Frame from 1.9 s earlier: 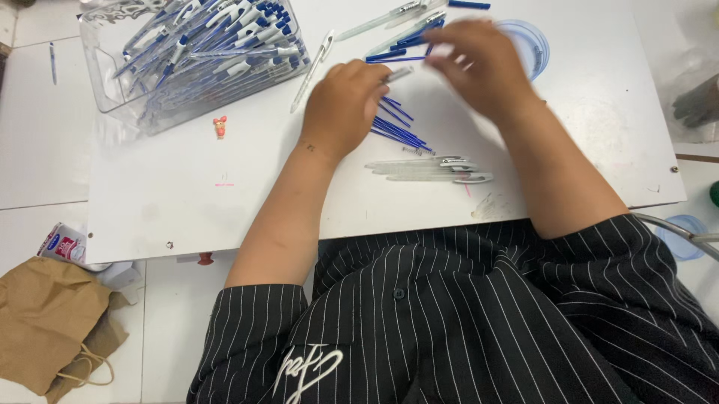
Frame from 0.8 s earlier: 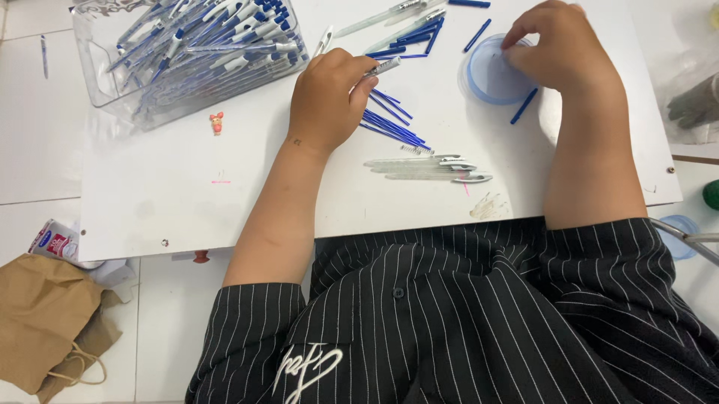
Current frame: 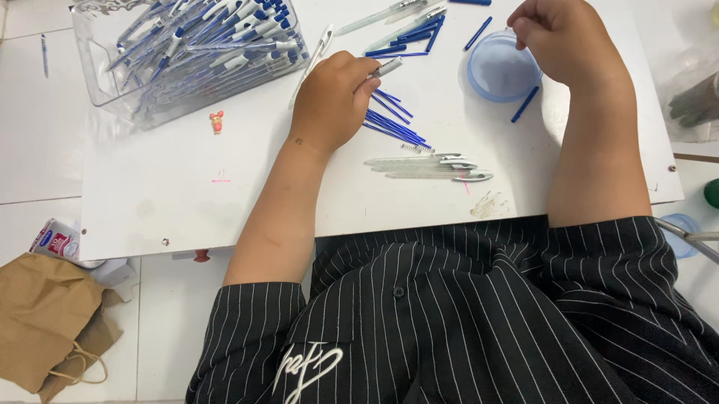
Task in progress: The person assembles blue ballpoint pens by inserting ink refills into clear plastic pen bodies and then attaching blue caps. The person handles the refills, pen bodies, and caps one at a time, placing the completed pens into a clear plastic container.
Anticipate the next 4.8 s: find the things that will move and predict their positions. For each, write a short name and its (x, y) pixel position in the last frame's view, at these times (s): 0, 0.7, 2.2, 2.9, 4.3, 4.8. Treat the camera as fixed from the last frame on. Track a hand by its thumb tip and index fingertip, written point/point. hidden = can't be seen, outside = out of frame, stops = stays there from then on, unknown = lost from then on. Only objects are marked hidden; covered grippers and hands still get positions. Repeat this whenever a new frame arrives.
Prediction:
clear pen body with white clip: (377, 72) (383, 81) (360, 60) (358, 60) (370, 70) (375, 76)
small metal spring: (520, 43) (421, 71) hidden hidden hidden hidden
thin blue ink refill: (386, 95) (386, 95) (386, 94) (447, 24) (410, 56) (411, 58)
blue tubular pen cap: (479, 33) (479, 33) (479, 33) (479, 33) (450, 41) (444, 36)
left hand: (371, 81)/(376, 75) (387, 89)/(391, 72) (365, 68)/(365, 52) (364, 67)/(364, 52) (374, 79)/(376, 66) (382, 85)/(384, 69)
right hand: (527, 27)/(512, 34) (432, 73)/(431, 71) (403, 92)/(404, 97) (493, 7)/(497, 21) (455, 43)/(450, 40) (454, 35)/(462, 15)

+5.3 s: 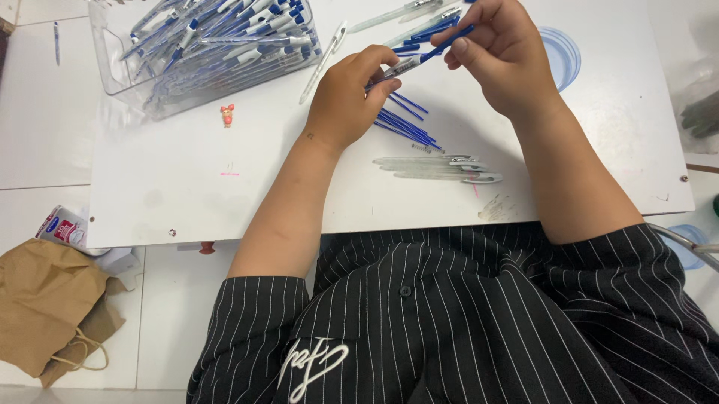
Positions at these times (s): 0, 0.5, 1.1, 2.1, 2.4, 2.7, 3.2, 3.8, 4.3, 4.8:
clear pen body with white clip: (388, 73) (399, 75) (404, 76) (410, 79) (412, 74) hidden hidden hidden hidden hidden
blue tubular pen cap: (448, 43) (428, 68) (443, 62) (449, 59) (451, 59) hidden hidden hidden hidden hidden
clear pen body with white clip: (324, 62) (324, 62) (324, 62) (324, 62) (324, 62) (324, 62) (324, 62) (335, 42) (333, 69) (370, 46)
left hand: (394, 85)/(395, 68) (397, 82)/(398, 70) (402, 85)/(377, 99) (408, 88)/(377, 104) (406, 82)/(393, 95) (240, 35)/(252, 18) (241, 38)/(259, 20) (337, 67)/(333, 66) (327, 77)/(316, 76) (362, 59)/(365, 52)
right hand: (454, 44)/(466, 27) (435, 64)/(430, 78) (449, 59)/(444, 62) (451, 43)/(457, 96) (456, 29)/(443, 83) (499, 9)/(479, 26) (534, 2)/(529, 31) (533, 12)/(533, 23) (537, 8)/(541, 16) (525, 11)/outside

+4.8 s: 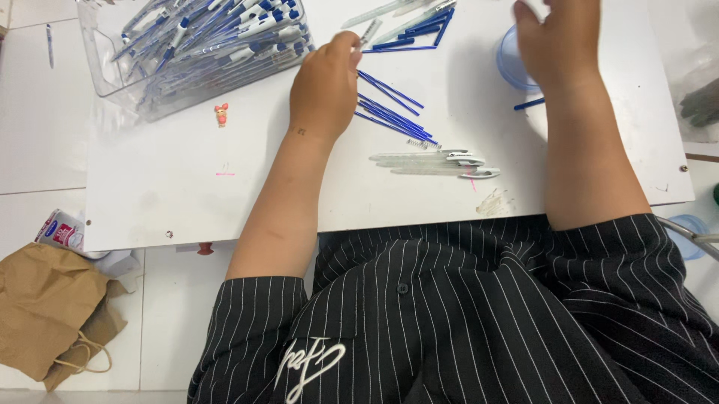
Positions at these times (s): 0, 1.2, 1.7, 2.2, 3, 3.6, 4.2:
clear pen body with white clip: (362, 42) (383, 49) (388, 56) (399, 63) (364, 31) (371, 39) (367, 37)
small metal spring: (431, 146) (429, 90) (428, 73) (427, 54) hidden hidden hidden
left hand: (353, 54)/(356, 48) (371, 60)/(373, 68) (379, 64)/(381, 65) (388, 68)/(389, 72) (360, 42)/(359, 41) (363, 50)/(360, 52) (359, 47)/(355, 50)
right hand: (518, 2)/outside (437, 89)/(428, 85) outside/(532, 4) (436, 55)/(435, 52) (420, 86)/(418, 87) (417, 87)/(422, 83) (423, 79)/(428, 78)

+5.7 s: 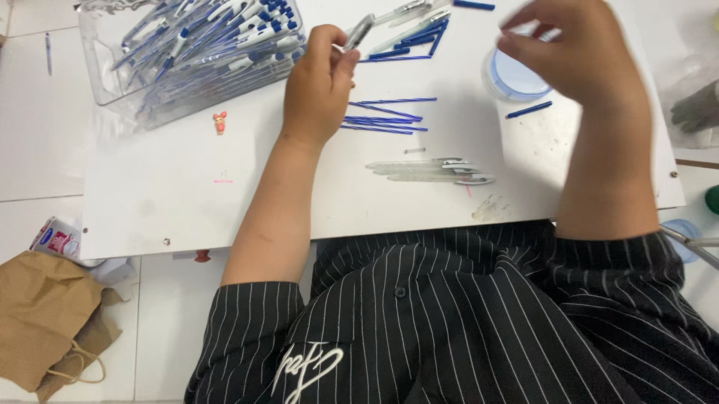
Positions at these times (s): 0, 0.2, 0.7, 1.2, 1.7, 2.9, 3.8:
clear pen body with white clip: (351, 43) (360, 54) (370, 54) (385, 64) (391, 88) (395, 85) hidden
blue tubular pen cap: (529, 110) (518, 112) (468, 94) (440, 52) hidden (426, 78) hidden
left hand: (353, 52)/(346, 47) (360, 63)/(352, 55) (369, 67)/(364, 57) (382, 74)/(379, 67) (394, 96)/(390, 87) (391, 93)/(382, 89) (218, 32)/(210, 19)
right hand: (504, 41)/(503, 35) (533, 105)/(518, 96) (477, 88)/(470, 83) (429, 54)/(431, 54) (433, 68)/(413, 61) (434, 73)/(434, 79) (461, 45)/(460, 60)

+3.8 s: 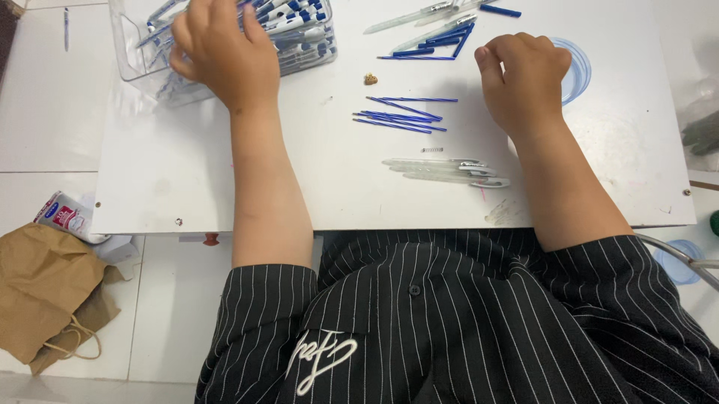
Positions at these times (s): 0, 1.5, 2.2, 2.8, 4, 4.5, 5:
clear pen body with white clip: (434, 168) (434, 168) (434, 168) (434, 168) (432, 84) (428, 76) (411, 61)
small metal spring: (433, 149) hidden (441, 88) (474, 57) (471, 55) hidden hidden
thin blue ink refill: (416, 100) (416, 100) (416, 100) (416, 100) (416, 100) (416, 100) (432, 92)
left hand: (249, 19)/(243, 5) (435, 139)/(431, 145) (437, 88)/(442, 98) (447, 158)/(444, 152) (425, 92)/(424, 93) (420, 86)/(421, 85) (397, 73)/(404, 72)
right hand: (487, 50)/(485, 65) (494, 53)/(498, 54) (445, 89)/(446, 89) (490, 56)/(492, 53) (486, 51)/(488, 48) (471, 62)/(466, 42) (476, 89)/(465, 90)

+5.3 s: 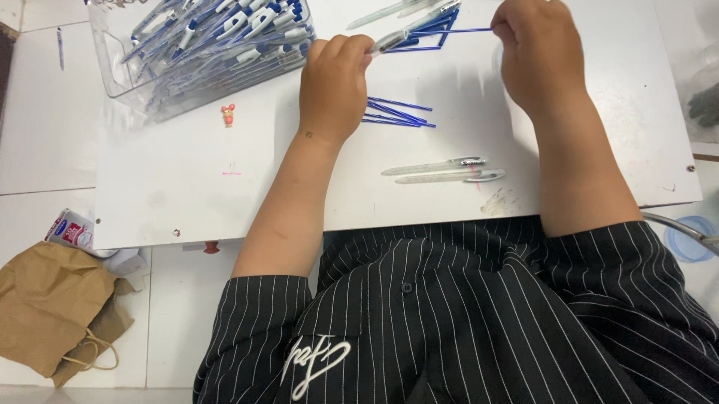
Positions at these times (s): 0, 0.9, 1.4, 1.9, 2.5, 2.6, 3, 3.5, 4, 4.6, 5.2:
clear pen body with white clip: (379, 47) (380, 55) (386, 47) (379, 41) (397, 56) (402, 62) (406, 66) (405, 67) (410, 72) (306, 9) hidden
blue tubular pen cap: (448, 28) (448, 28) (448, 28) (451, 23) (477, 43) (473, 47) (468, 27) (454, 41) (444, 57) hidden hidden
left hand: (360, 57)/(371, 52) (356, 62)/(367, 65) (372, 59)/(379, 56) (369, 54)/(372, 46) (386, 68)/(394, 58) (390, 71)/(399, 63) (395, 75)/(402, 74) (394, 77)/(396, 76) (399, 81)/(400, 80) (292, 21)/(301, 12) (242, 38)/(255, 3)
right hand: (513, 29)/(501, 32) (505, 36)/(492, 37) (473, 42)/(460, 12) (467, 55)/(439, 41) (480, 19)/(477, 18) (487, 13)/(484, 16) (497, 2)/(491, 8) (473, 28)/(471, 33) (452, 53)/(449, 57) (481, 25)/(475, 31) (508, 20)/(499, 36)

